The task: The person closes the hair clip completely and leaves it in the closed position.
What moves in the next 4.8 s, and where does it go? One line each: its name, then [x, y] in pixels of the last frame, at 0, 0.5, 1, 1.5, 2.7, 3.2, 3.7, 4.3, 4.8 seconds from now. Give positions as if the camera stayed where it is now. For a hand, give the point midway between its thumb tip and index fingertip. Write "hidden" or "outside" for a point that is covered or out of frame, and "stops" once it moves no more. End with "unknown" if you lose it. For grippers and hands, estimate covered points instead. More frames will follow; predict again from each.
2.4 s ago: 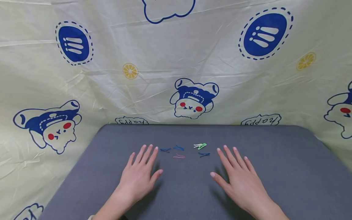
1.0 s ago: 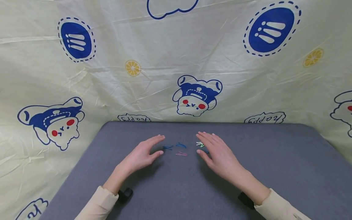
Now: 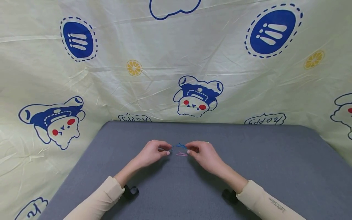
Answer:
pink snap hair clip: [181, 155] [181, 155] [181, 155] [181, 156] [186, 155] [192, 155] [198, 160] [201, 167] [202, 170]
left hand: [177, 149] [179, 151] [179, 151] [179, 151] [179, 150] [186, 155] [192, 159] [196, 167] [200, 169]
right hand: [192, 149] [191, 152] [190, 153] [190, 154] [194, 154] [202, 155] [208, 160] [212, 167] [212, 169]

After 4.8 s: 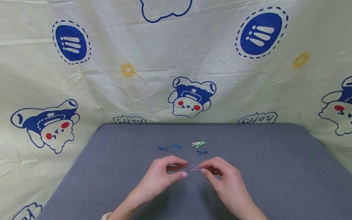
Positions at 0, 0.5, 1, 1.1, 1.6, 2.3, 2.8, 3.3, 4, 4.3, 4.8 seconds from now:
pink snap hair clip: [196, 168] [195, 169] [193, 171] [193, 170] [192, 170] [193, 171] [192, 173] [192, 175] [189, 173] [188, 171] [180, 167]
left hand: [194, 168] [197, 170] [198, 171] [198, 171] [196, 171] [196, 170] [196, 173] [196, 174] [193, 172] [190, 170] [182, 165]
right hand: [205, 167] [205, 168] [203, 171] [203, 172] [202, 171] [203, 170] [203, 171] [201, 173] [199, 170] [197, 168] [188, 166]

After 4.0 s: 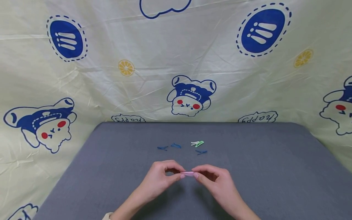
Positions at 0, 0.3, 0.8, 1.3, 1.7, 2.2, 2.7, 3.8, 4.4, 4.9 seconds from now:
pink snap hair clip: [188, 174] [187, 171] [179, 167] [174, 163] [169, 165] [169, 167] [171, 169] stops
left hand: [192, 173] [190, 170] [182, 166] [176, 162] [171, 166] [171, 167] [173, 168] [172, 170] [172, 168] [169, 162]
right hand: [198, 171] [196, 169] [187, 167] [182, 164] [177, 166] [178, 168] [180, 169] [181, 171] [181, 169] [180, 161]

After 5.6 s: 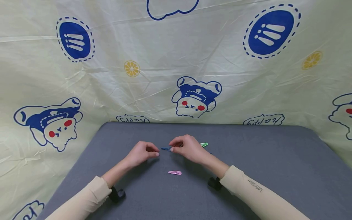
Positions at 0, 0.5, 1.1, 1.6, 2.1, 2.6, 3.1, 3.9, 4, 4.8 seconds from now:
blue snap hair clip: [166, 149] [166, 149] [165, 150] hidden hidden hidden [177, 145] [186, 147] [187, 147] [191, 152]
left hand: [166, 153] [163, 150] [162, 151] [161, 151] [161, 150] [163, 150] [167, 150] [173, 150] [173, 151] [178, 153]
right hand: [176, 147] [171, 143] [168, 147] [168, 146] [170, 143] [176, 143] [184, 145] [195, 147] [196, 148] [201, 154]

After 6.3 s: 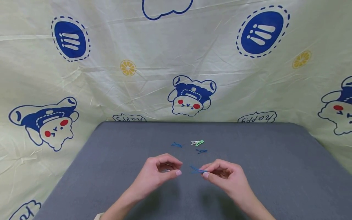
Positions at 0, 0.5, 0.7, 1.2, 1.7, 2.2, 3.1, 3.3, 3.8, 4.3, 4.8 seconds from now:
blue snap hair clip: [198, 170] [195, 174] [194, 175] [193, 175] [192, 176] [192, 176] [191, 178] [191, 178] [192, 177] [192, 176] [192, 174]
left hand: [188, 167] [194, 174] stops
right hand: [210, 172] [207, 174] [206, 175] [204, 175] [204, 174] [203, 175] [202, 176] [202, 176] [201, 176] [202, 175] [203, 172]

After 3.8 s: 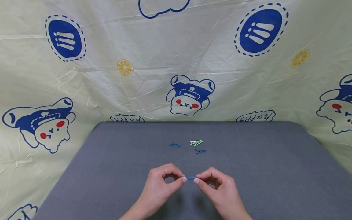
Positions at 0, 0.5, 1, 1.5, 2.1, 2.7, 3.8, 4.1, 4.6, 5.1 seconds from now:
blue snap hair clip: [191, 178] [191, 177] [191, 175] [189, 172] [187, 166] [188, 164] [189, 170] stops
left hand: [192, 178] [193, 177] [193, 176] [192, 173] [189, 166] [189, 164] [191, 170] stops
right hand: [200, 177] [201, 176] [202, 173] [200, 171] [195, 166] [196, 165] [198, 169] stops

